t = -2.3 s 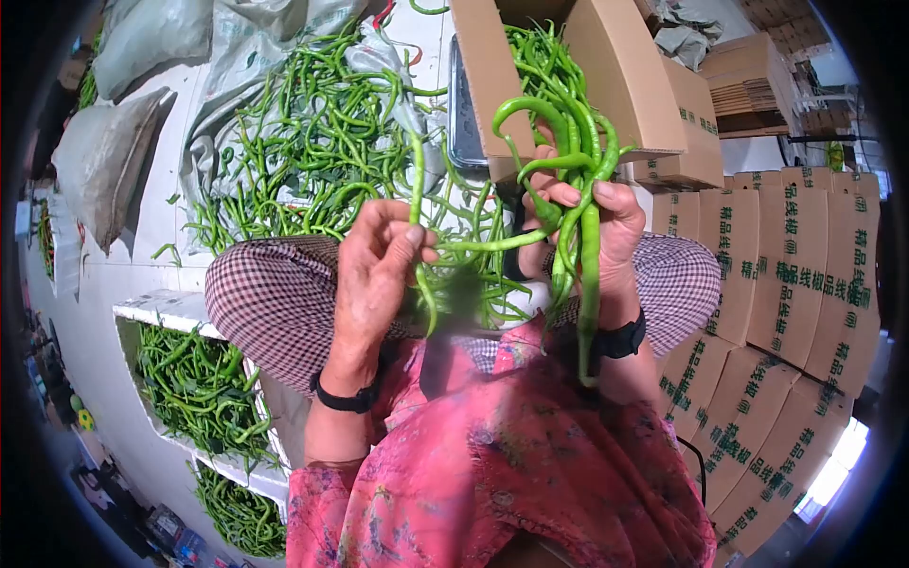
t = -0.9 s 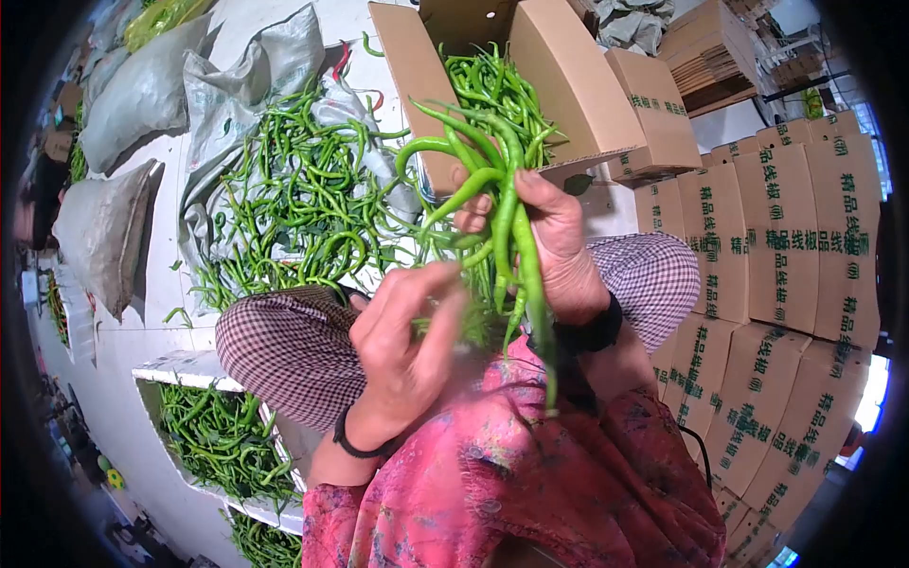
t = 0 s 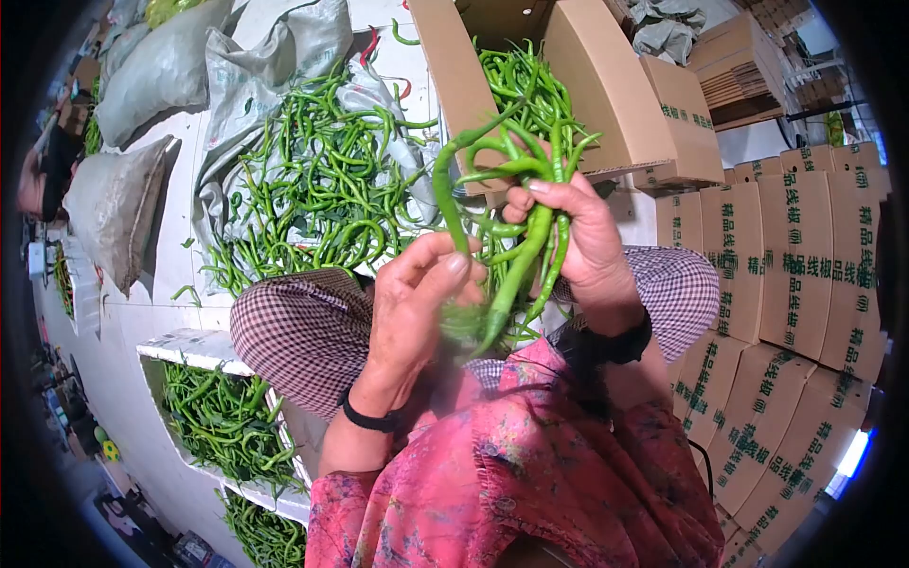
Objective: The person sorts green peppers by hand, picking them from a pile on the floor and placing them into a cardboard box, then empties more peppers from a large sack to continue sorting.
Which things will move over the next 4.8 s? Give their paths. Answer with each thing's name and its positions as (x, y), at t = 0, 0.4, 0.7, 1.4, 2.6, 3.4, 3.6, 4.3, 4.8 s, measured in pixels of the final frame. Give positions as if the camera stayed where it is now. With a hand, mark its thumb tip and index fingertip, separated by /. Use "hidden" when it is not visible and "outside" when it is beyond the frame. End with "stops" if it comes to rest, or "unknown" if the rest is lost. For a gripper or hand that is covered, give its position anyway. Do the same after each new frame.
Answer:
bunch of green peppers: (537, 206) (625, 159) (642, 121) (615, 25) hidden hidden hidden hidden hidden
grey woven sack: (263, 85) (263, 85) (263, 85) (263, 85) (263, 85) (263, 85) (263, 85) (263, 85) (240, 83)
left hand: (460, 259)/(470, 246) (452, 321)/(442, 270) (380, 369)/(388, 313) (234, 221)/(244, 211) (274, 235)/(275, 235) (278, 217)/(271, 210) (284, 198)/(278, 187) (321, 187)/(319, 170) (299, 166)/(291, 162)
right hand: (536, 184)/(513, 137) (648, 153)/(601, 97) (665, 105)/(607, 71) (605, 13)/outside (331, 208)/(330, 206) (391, 100)/(404, 95) (363, 87)/(384, 70) (318, 60)/(329, 52) (278, 111)/(275, 110)

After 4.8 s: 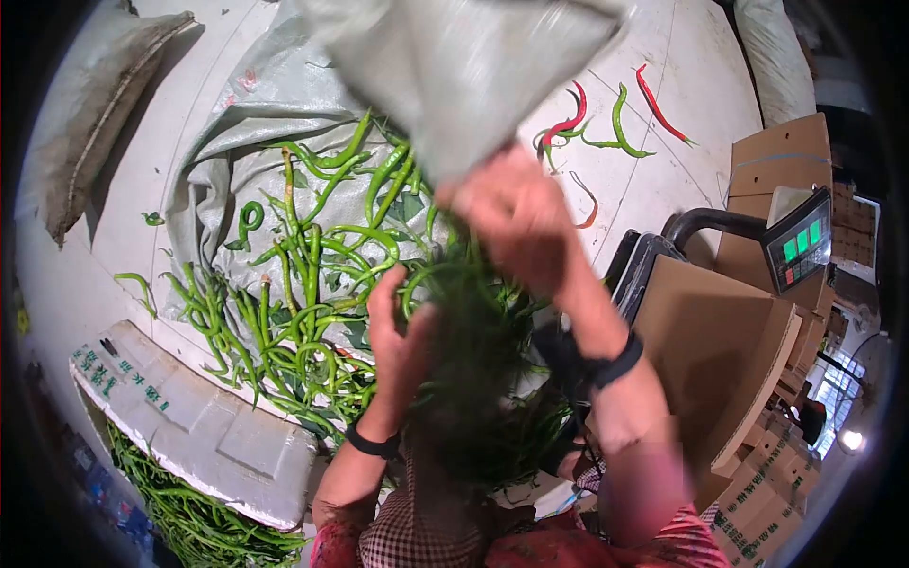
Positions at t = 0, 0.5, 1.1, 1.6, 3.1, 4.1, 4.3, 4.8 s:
grey woven sack: (426, 85) (386, 273) (412, 420) (222, 268) (348, 486) hidden hidden (773, 512)
left hand: (425, 308)/(403, 273) (515, 487)/(532, 478) (399, 504)/(199, 506) (378, 334)/(325, 237) outside/(298, 476) unknown
right hand: (463, 215)/(449, 193) (538, 465)/(543, 409) (651, 539)/(639, 545) (507, 420)/(537, 347) unknown

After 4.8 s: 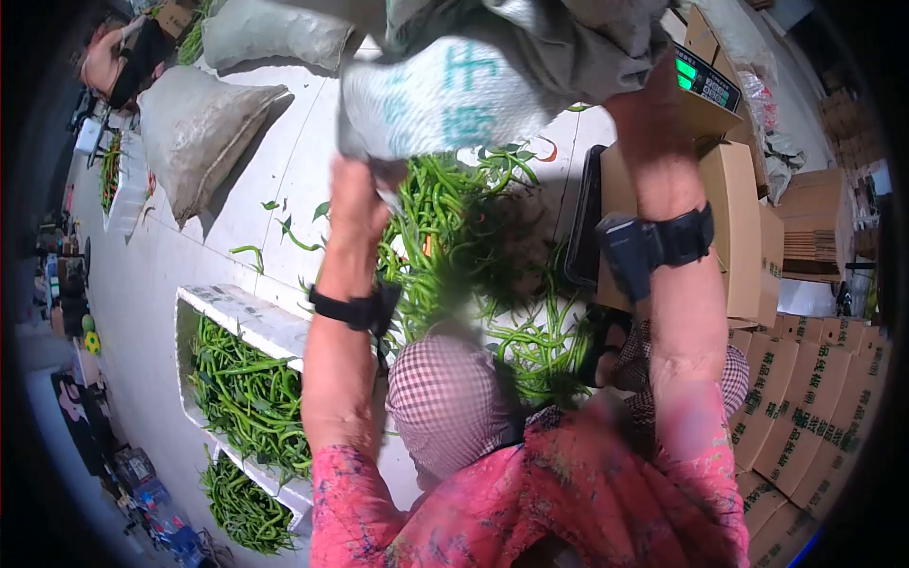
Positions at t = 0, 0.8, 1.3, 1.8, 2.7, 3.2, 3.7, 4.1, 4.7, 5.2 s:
grey woven sack: (476, 71) (458, 107) outside hidden hidden hidden hidden hidden hidden hidden
handful of green peppers: hidden hidden hidden hidden (433, 241) (439, 202) (452, 213) hidden hidden hidden
orange paper scrap: hidden hidden hidden hidden (427, 245) (427, 245) (427, 245) (445, 209) (482, 212) (482, 212)
left hand: (385, 138)/(387, 120) (409, 184)/(408, 138) (515, 272)/(517, 221) (463, 229)/(460, 221) (430, 272)/(405, 269) (445, 216)/(416, 185) (419, 265)/(402, 250) (445, 225)/(432, 209) (450, 282)/(453, 282) (477, 267)/(464, 261)
right hand: (613, 81)/(591, 50) (458, 222)/(444, 180) (820, 66)/(798, 37) (799, 206)/(792, 202) (500, 269)/(501, 265) (459, 197)/(446, 200) (512, 238)/(511, 238) (465, 230)/(471, 228) (507, 236)/(504, 241) (511, 247)/(510, 252)

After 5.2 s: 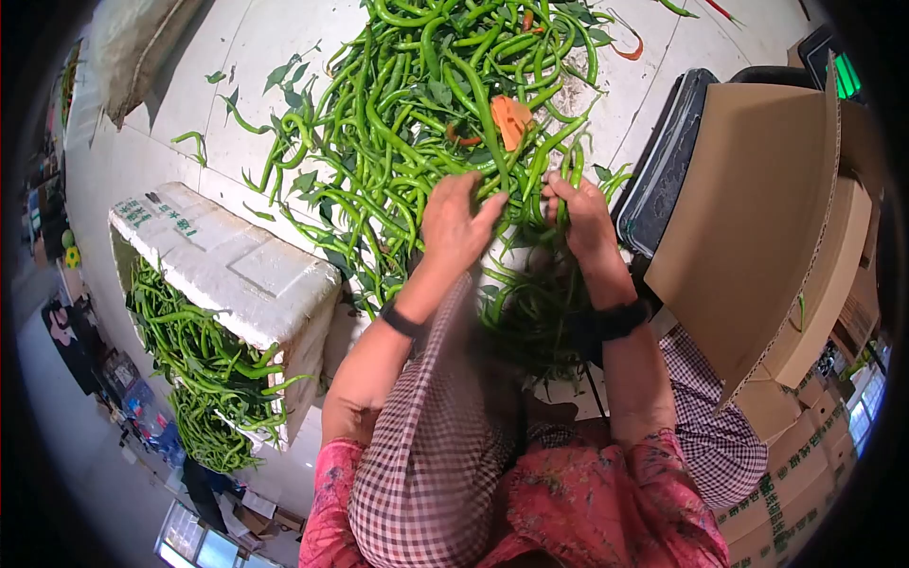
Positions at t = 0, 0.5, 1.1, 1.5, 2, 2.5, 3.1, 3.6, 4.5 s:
bunch of green peppers: (565, 185) (589, 159) (510, 194) (542, 194) (605, 251) (740, 356) (662, 447) (642, 482) (634, 472)
handful of long green peppers: hidden hidden (373, 101) (383, 135) (442, 183) (503, 377) hidden outside (555, 467)
left hand: (496, 195)/(476, 179) (459, 174)/(453, 167) (399, 136)/(357, 113) (389, 158)/(387, 132) (452, 264)/(450, 180) (543, 414)/(556, 320) unknown
right hand: (557, 173)/(551, 177) (577, 159)/(577, 160) (485, 225)/(488, 214) (518, 223)/(514, 208) (551, 295)/(542, 258) (657, 406)/(674, 342) (652, 464)/(635, 418) (633, 500)/(615, 464) (610, 495)/(600, 462)

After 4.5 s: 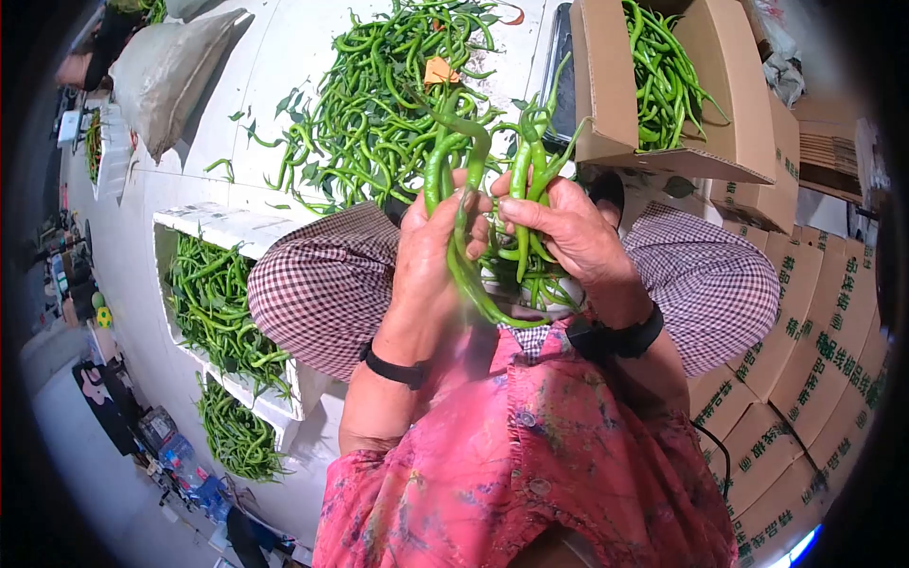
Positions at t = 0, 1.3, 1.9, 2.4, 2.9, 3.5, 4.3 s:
bunch of green peppers: (528, 185) (548, 185) (519, 211) (516, 163) (522, 161) (509, 159) (510, 171)
handful of long green peppers: (454, 199) (404, 204) (417, 187) hidden hidden hidden hidden
left hand: (459, 187)/(467, 178) (398, 168)/(419, 156) (415, 162)/(424, 138) (483, 206)/(470, 149) (491, 203)/(469, 153) (515, 208)/(484, 154) (493, 194)/(489, 174)
right hand: (509, 203)/(497, 192) (522, 210)/(522, 183) (489, 239)/(478, 222) (492, 198)/(486, 167) (527, 173)/(500, 147) (515, 159)/(488, 141) (516, 169)/(500, 158)

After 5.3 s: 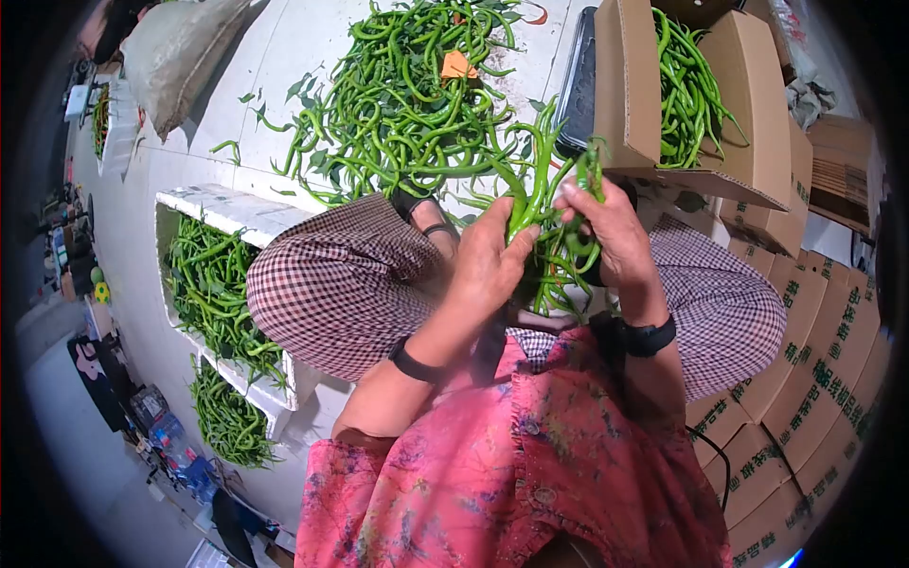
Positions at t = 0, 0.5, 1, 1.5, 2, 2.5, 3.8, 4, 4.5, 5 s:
bunch of green peppers: (551, 199) (559, 195) (712, 181) hidden hidden hidden hidden hidden hidden hidden
bunch of green peppers: hidden hidden hidden hidden hidden (483, 123) (505, 108) (523, 112) (516, 117) (512, 136)
left hand: (533, 231)/(522, 213) (529, 268)/(521, 213) (215, 248)/(219, 207) (434, 186)/(434, 165) (449, 181)/(447, 173) (396, 168)/(390, 163) (445, 168)/(439, 154) (414, 144)/(426, 143) (437, 154)/(451, 156) (473, 204)/(468, 197)
right hand: (566, 193)/(563, 185) (567, 168)/(543, 164) (758, 134)/(679, 101) (616, 170)/(610, 147) (474, 170)/(468, 179) (473, 126)/(469, 130) (500, 120)/(494, 133) (526, 108)/(516, 114) (512, 120)/(509, 121) (495, 147)/(498, 155)

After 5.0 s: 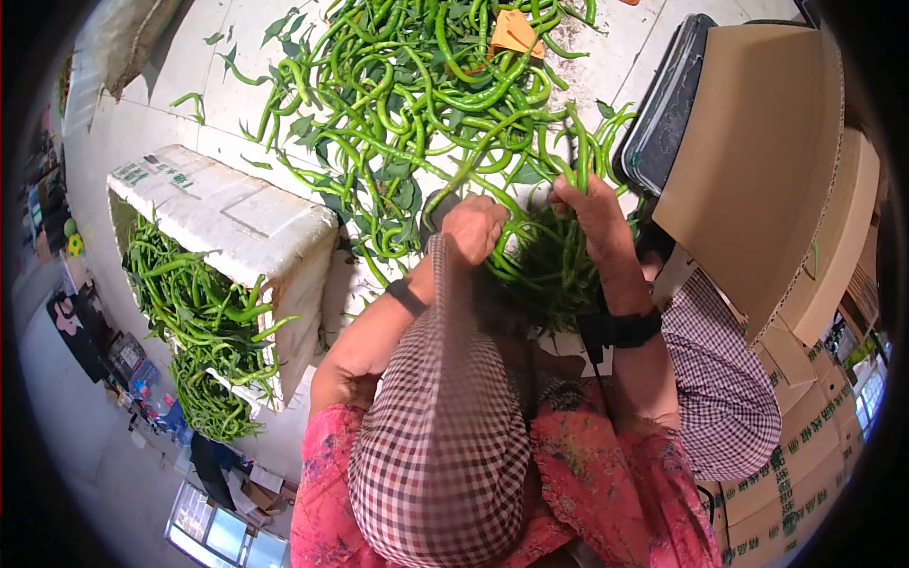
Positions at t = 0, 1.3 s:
left hand: (505, 230)/(499, 217) (386, 144)/(380, 161)

